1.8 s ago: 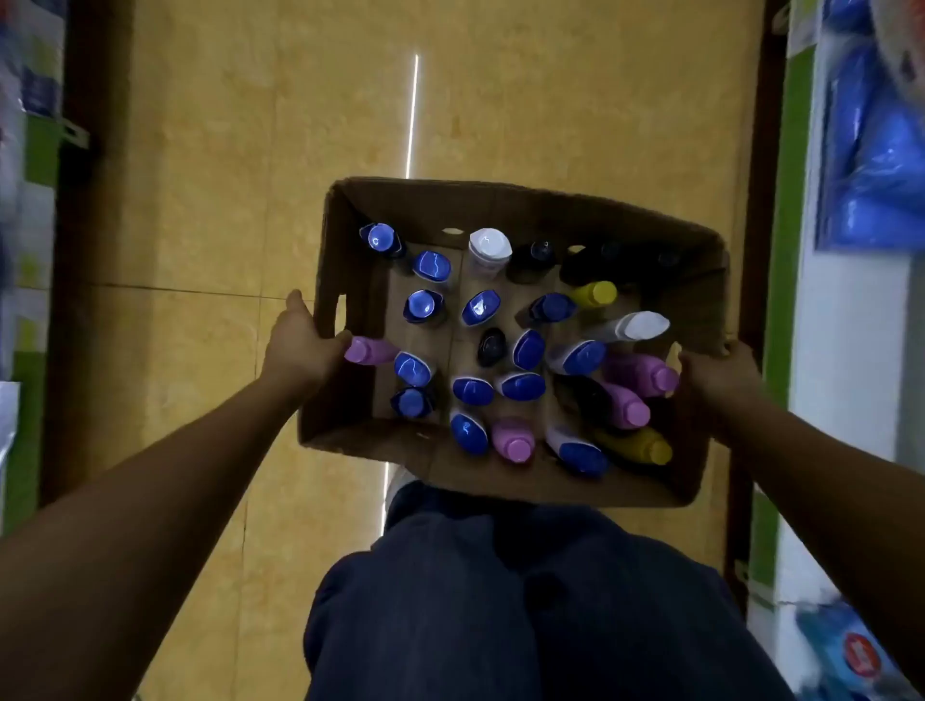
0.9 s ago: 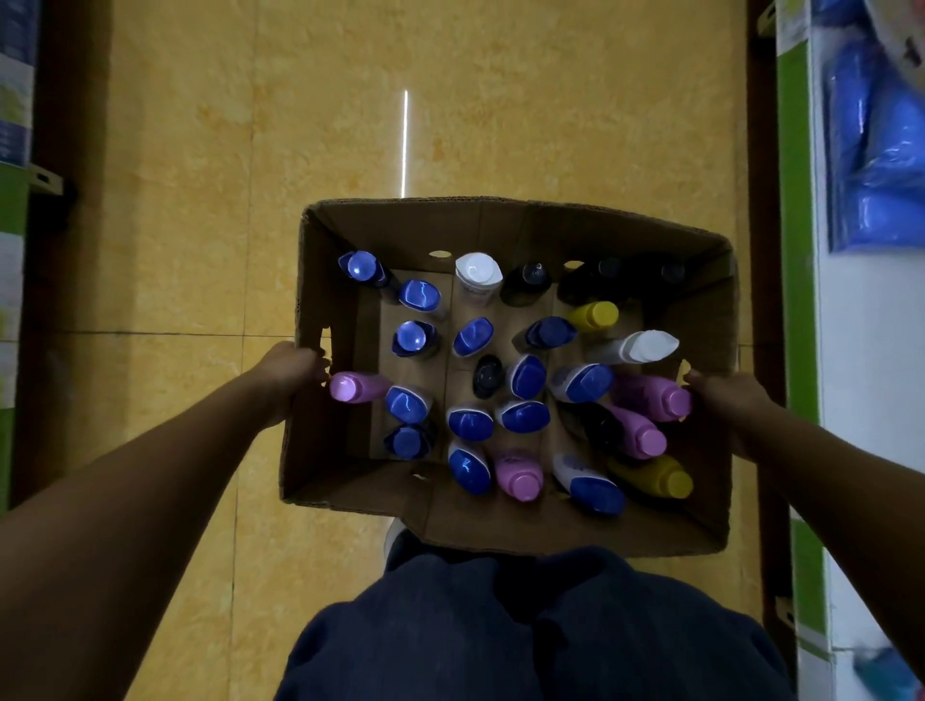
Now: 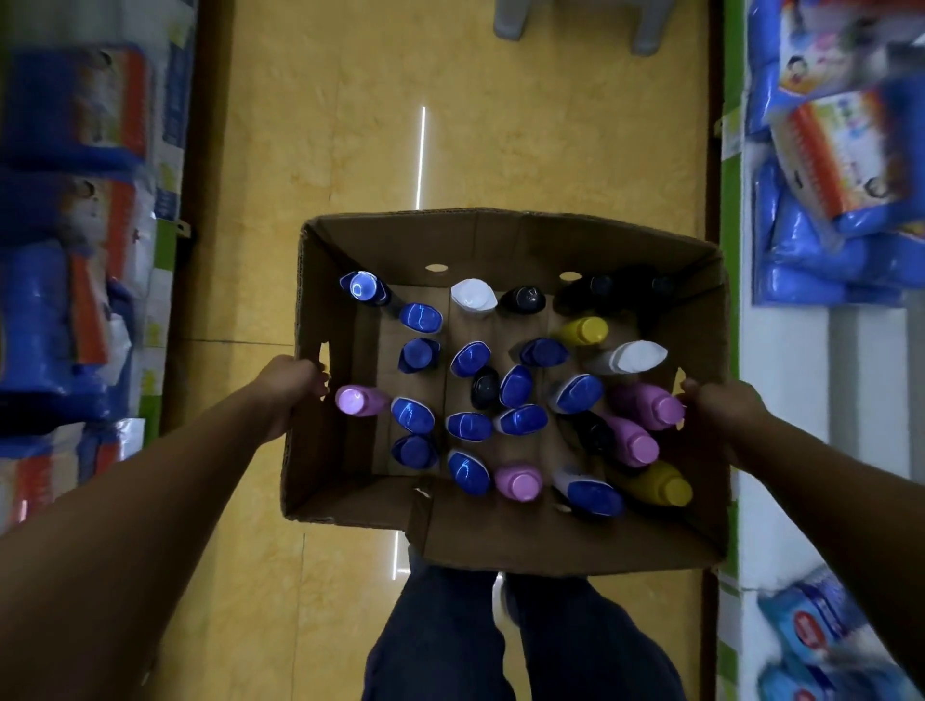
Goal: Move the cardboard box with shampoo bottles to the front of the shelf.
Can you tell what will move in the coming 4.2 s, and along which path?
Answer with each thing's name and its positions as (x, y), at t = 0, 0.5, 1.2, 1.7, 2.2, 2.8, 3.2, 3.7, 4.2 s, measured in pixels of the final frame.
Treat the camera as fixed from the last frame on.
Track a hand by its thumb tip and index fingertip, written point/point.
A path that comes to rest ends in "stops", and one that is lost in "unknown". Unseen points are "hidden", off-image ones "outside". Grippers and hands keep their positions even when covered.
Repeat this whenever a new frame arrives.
brown cardboard box: (506, 390) (412, 332) hidden hidden hidden hidden outside hidden hidden
left hand: (320, 389)/(330, 380) outside unknown
right hand: (684, 386)/(682, 396) outside unknown

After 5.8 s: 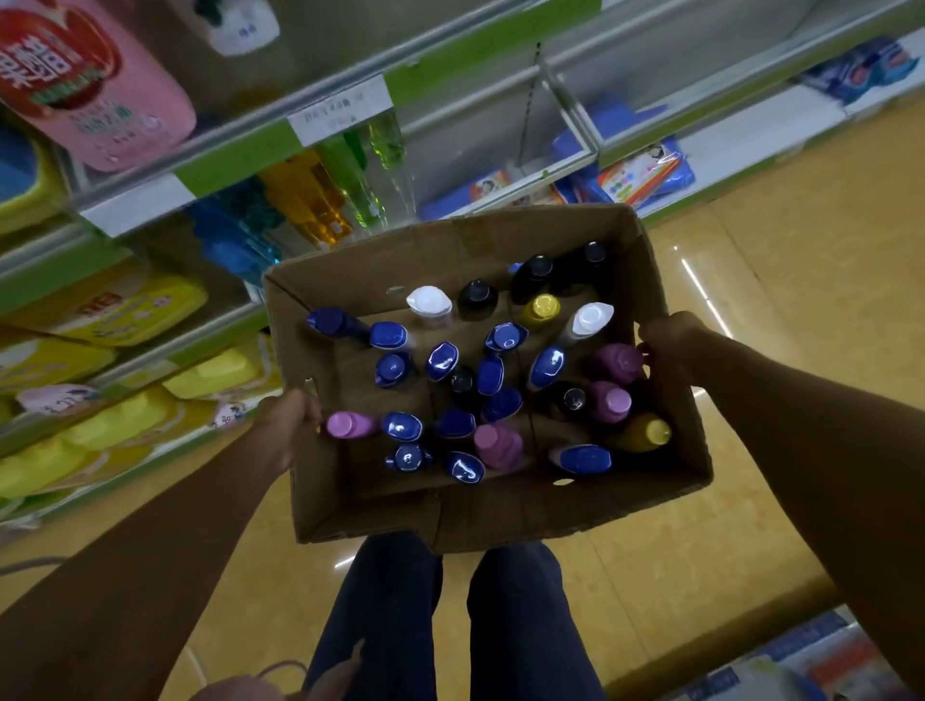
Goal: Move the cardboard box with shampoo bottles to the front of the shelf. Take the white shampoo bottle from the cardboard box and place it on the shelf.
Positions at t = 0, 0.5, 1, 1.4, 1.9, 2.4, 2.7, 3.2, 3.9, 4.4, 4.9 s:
brown cardboard box: (486, 379) (476, 391) (483, 384) (474, 382) (420, 422) stops
white shampoo bottle with blue cap: (500, 406) (500, 406) (500, 406) (500, 406) (500, 406) (509, 414) (534, 394) (409, 43) hidden hidden hidden
right hand: (645, 339)/(647, 339) (642, 341)/(643, 348) (636, 331)/(639, 343) (648, 336)/(666, 313) (524, 427)/(495, 394) (521, 418)/(504, 389) (527, 389)/(525, 341) unknown

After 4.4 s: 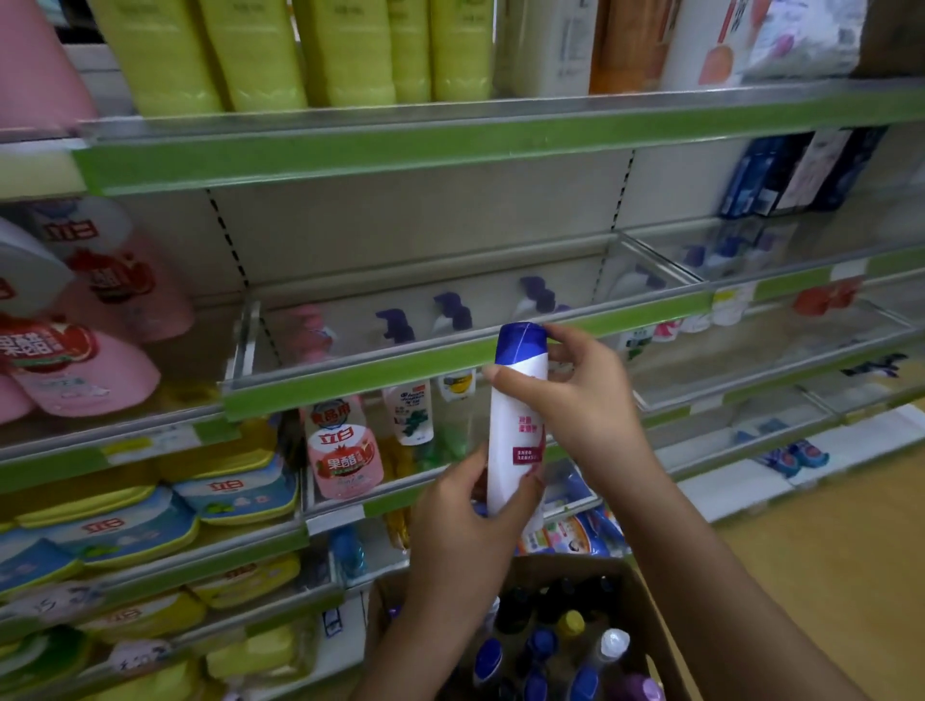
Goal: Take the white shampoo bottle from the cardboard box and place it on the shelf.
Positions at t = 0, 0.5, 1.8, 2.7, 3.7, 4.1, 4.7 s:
white shampoo bottle with blue cap: (517, 426) (523, 435) (557, 440) (274, 283) (243, 240) (242, 233) (231, 235)
left hand: (549, 465)/(526, 433) (585, 521)/(517, 462) (607, 525)/(556, 466) (319, 348)/(294, 311) (279, 286)/(262, 254) (280, 276)/(263, 247) (264, 276)/(229, 254)
right hand: (486, 368)/(537, 318) (528, 375)/(509, 344) (546, 357)/(547, 295) (299, 252)/(291, 246) (258, 212)/(264, 198) (259, 208)/(256, 195) (280, 232)/(291, 214)

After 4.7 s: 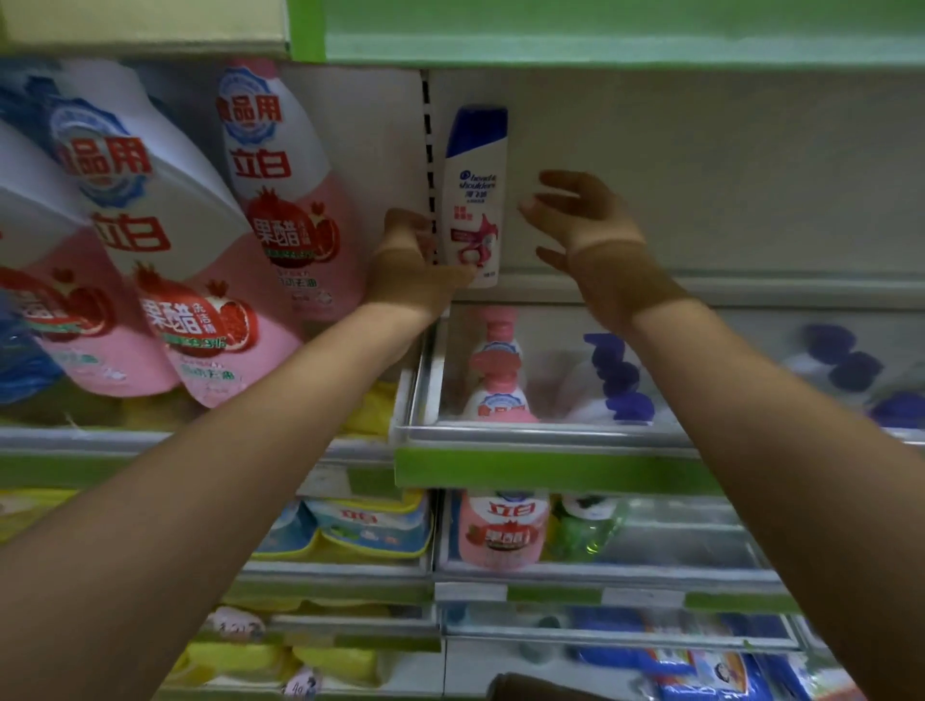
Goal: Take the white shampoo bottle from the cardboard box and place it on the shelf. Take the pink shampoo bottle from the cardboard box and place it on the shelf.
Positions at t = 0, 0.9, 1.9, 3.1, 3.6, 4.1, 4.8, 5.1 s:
left hand: (477, 264)/(438, 225) outside outside outside unknown
right hand: (520, 202)/(534, 176) outside outside outside unknown

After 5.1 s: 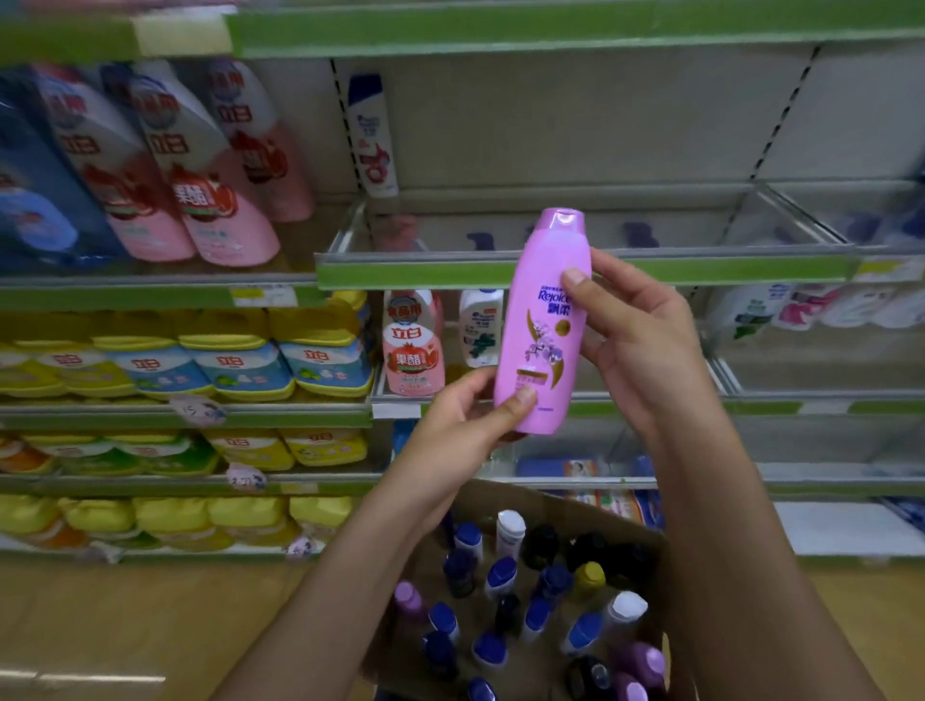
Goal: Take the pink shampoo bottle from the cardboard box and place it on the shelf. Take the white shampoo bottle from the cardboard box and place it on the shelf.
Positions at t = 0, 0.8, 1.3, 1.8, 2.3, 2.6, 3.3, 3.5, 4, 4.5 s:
pink shampoo bottle: (543, 321) (556, 198) (560, 169) (568, 151) (576, 142) (577, 141) (563, 152) stops
left hand: (538, 397)/(537, 372) (552, 227)/(544, 214) (563, 211)/(559, 197) (564, 184)/(557, 169) (566, 176)/(549, 153) (565, 175)/(551, 153) (581, 181)/(559, 167) (572, 254)/(555, 232) (498, 540)/(487, 517) (473, 620)/(470, 606)
right hand: (564, 279)/(562, 254) (563, 146)/(566, 128) (569, 140)/(574, 120) (570, 117)/(576, 100) (579, 115)/(583, 100) (580, 115)/(586, 102) (595, 156)/(598, 139) (602, 222)/(602, 206) (552, 504)/(549, 488) (524, 629)/(521, 621)

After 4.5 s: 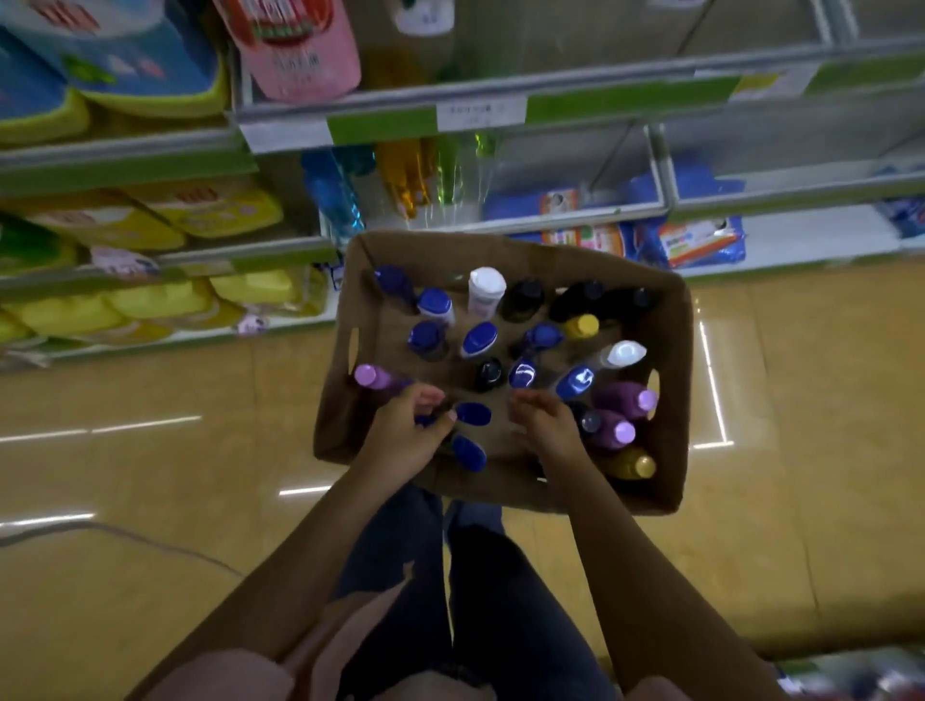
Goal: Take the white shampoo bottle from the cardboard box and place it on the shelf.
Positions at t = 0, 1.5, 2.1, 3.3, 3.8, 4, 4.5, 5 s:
white shampoo bottle with blue cap: (473, 413) (579, 349) (735, 278) (757, 167) (885, 68) hidden hidden hidden
left hand: (454, 410)/(448, 394) (554, 413)/(557, 369) (712, 395)/(694, 298) (649, 323)/(683, 253) (689, 331)/(704, 238) (684, 285)/(702, 168) unknown
right hand: (513, 401)/(508, 394) (663, 241)/(599, 278) (801, 142)/(726, 162) outside unknown

